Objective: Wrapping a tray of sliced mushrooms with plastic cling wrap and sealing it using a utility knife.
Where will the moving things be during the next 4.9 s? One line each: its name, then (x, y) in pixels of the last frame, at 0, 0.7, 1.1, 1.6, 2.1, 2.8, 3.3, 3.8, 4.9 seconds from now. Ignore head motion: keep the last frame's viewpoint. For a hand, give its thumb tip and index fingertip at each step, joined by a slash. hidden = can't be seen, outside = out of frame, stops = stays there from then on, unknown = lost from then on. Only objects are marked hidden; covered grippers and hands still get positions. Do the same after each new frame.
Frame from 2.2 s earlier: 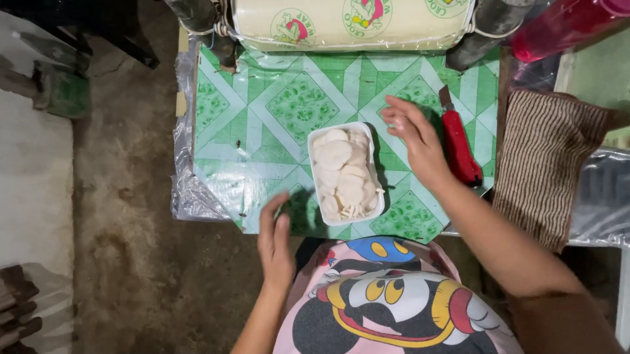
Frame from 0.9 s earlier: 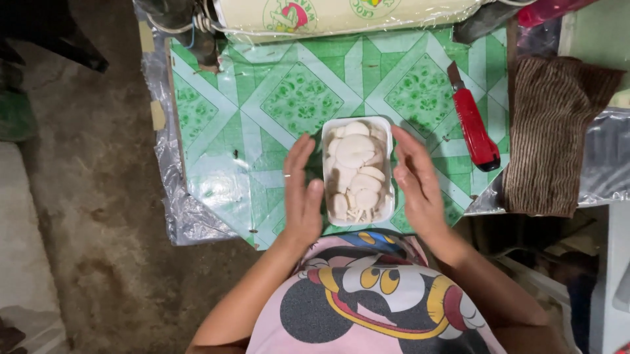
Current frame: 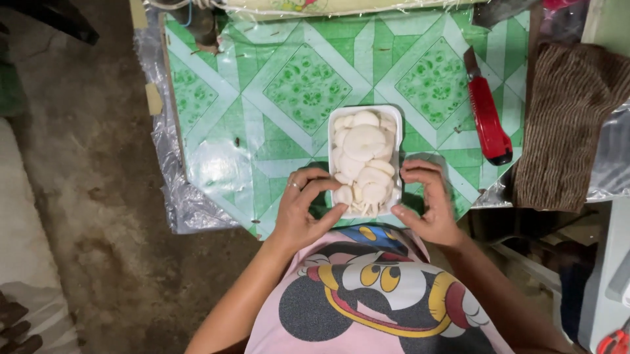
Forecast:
small round white mushroom: (344, 195) (353, 190) (351, 183) (351, 184) hidden hidden hidden (351, 192) (351, 192)
left hand: (345, 204)/(339, 186) (350, 204)/(346, 187) (350, 202)/(354, 187) (349, 206)/(355, 194) (393, 215)/(340, 141) (393, 200)/(358, 139) (391, 197)/(356, 137) (352, 225)/(332, 137) (344, 208)/(339, 190)
right hand: (393, 203)/(407, 171) (399, 199)/(421, 158) (405, 197)/(424, 158) (393, 169)/(382, 160) (371, 166)/(359, 137) (382, 157)/(365, 120) (368, 156)/(351, 126) (441, 148)/(399, 105) (373, 164)/(353, 133)

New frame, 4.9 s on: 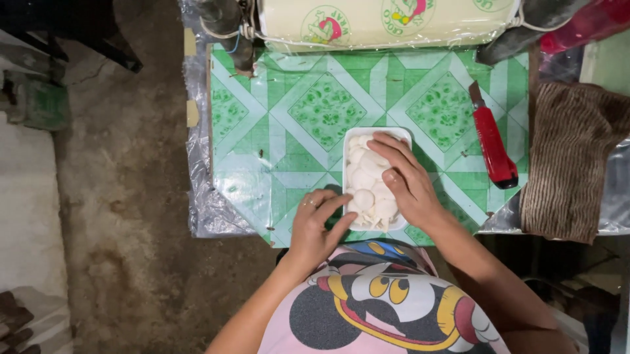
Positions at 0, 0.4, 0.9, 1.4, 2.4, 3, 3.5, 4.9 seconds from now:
white mushroom with long stem: (385, 208) (385, 208) (385, 208) (385, 208) (433, 200) (378, 208) (381, 218) (381, 208)
left hand: (356, 215)/(353, 198) (358, 211)/(351, 192) (369, 211)/(369, 206) (363, 207)/(364, 199) (371, 216)/(367, 205) (374, 222)/(370, 195) (386, 232)/(377, 213) (383, 215)/(374, 198)
right hand: (384, 171)/(368, 144) (396, 170)/(384, 139) (430, 198)/(420, 163) (415, 205)/(417, 182) (436, 202)/(440, 191) (378, 213)/(379, 204) (405, 209)/(405, 198) (401, 217)/(407, 213)

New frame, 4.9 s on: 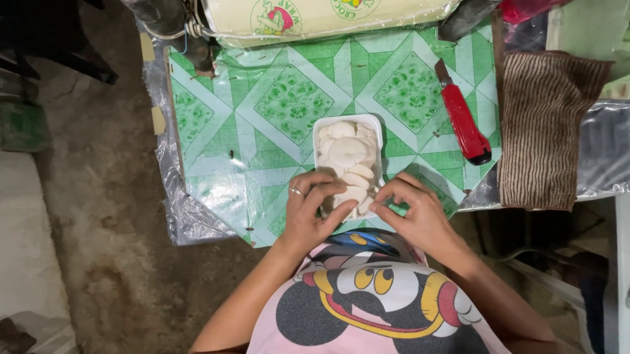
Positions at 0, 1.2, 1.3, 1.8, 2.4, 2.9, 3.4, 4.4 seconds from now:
white foam tray of mushrooms: (348, 167) (348, 167) (348, 167) (350, 168) (349, 188) stops
white mushroom with long stem: (350, 198) (354, 220) stops
left hand: (355, 204)/(343, 188) (354, 198)/(330, 133) (359, 188)/(340, 123) (360, 180)/(342, 124) (358, 206)/(341, 149) (370, 257)/(348, 170) (374, 242)/(348, 160) (332, 218)/(329, 210)
right hand: (375, 204)/(379, 199) (408, 169)/(384, 121) (391, 162)/(371, 122) (380, 159)/(362, 122) (376, 186)/(359, 145) (355, 223)/(345, 160) (345, 202)/(343, 157) (337, 223)/(338, 175)

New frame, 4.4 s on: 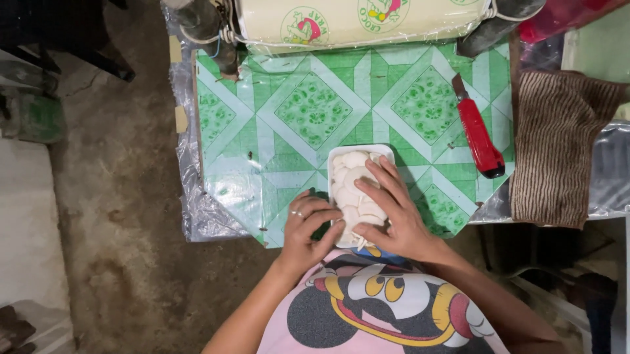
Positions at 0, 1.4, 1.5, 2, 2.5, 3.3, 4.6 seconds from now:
clear sheet of cling wrap: hidden hidden hidden (367, 46) (367, 61) (373, 160) (375, 258)
left hand: (345, 223)/(343, 216) (232, 81)/(277, 65) (249, 66)/(288, 57) (269, 47)/(282, 77) (267, 76)/(280, 106) (248, 249)/(254, 280) outside
right hand: (351, 228)/(355, 181) (493, 65)/(419, 53) (481, 43)/(416, 46) (464, 32)/(455, 48) (472, 55)/(465, 78) (557, 242)/(554, 261) outside

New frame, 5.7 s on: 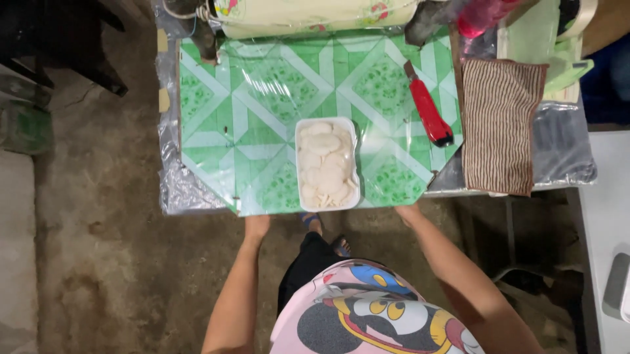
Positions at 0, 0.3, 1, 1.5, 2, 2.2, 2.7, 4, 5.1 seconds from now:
red utility knife: (427, 107) (427, 107) (427, 107) (453, 114) (402, 76) (308, 55) (274, 42) (302, 36) (346, 37)
left hand: (280, 199)/(282, 210) (283, 201)/(282, 208) (333, 204)/(329, 178) (358, 159)/(349, 124) (351, 157)/(345, 125) (351, 159)/(345, 125) stops
right hand: (389, 195)/(386, 203) (391, 201)/(390, 209) (435, 134)/(450, 124) (457, 135)/(448, 125) (424, 80)/(419, 93) (314, 51)/(319, 55) (264, 41)/(286, 46) (295, 38)/(321, 37) (345, 38)/(366, 34)

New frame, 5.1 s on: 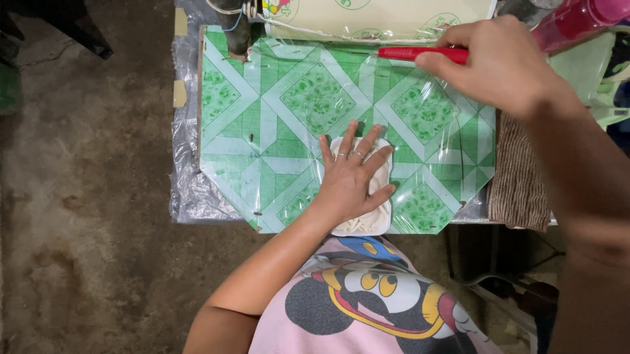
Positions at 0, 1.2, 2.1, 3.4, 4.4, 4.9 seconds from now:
white foam tray of mushrooms: (360, 187) (360, 187) (360, 187) (363, 186) (362, 224) (387, 228)
red utility knife: (415, 54) (516, 75) (464, 135) (477, 138) stops
clear sheet of cling wrap: (358, 146) (358, 146) (358, 146) (362, 167) (363, 213) (385, 216)
left hand: (395, 186)/(390, 150) (395, 186)/(390, 152) (393, 188)/(389, 156) (375, 174)/(376, 148) (379, 209)/(378, 184) (380, 217)/(395, 164)
right hand: (418, 58)/(436, 53) (520, 75)/(533, 84) (454, 148)/(476, 142) (362, 212)/(388, 155) (381, 198)/(349, 201) (417, 186)/(374, 187)

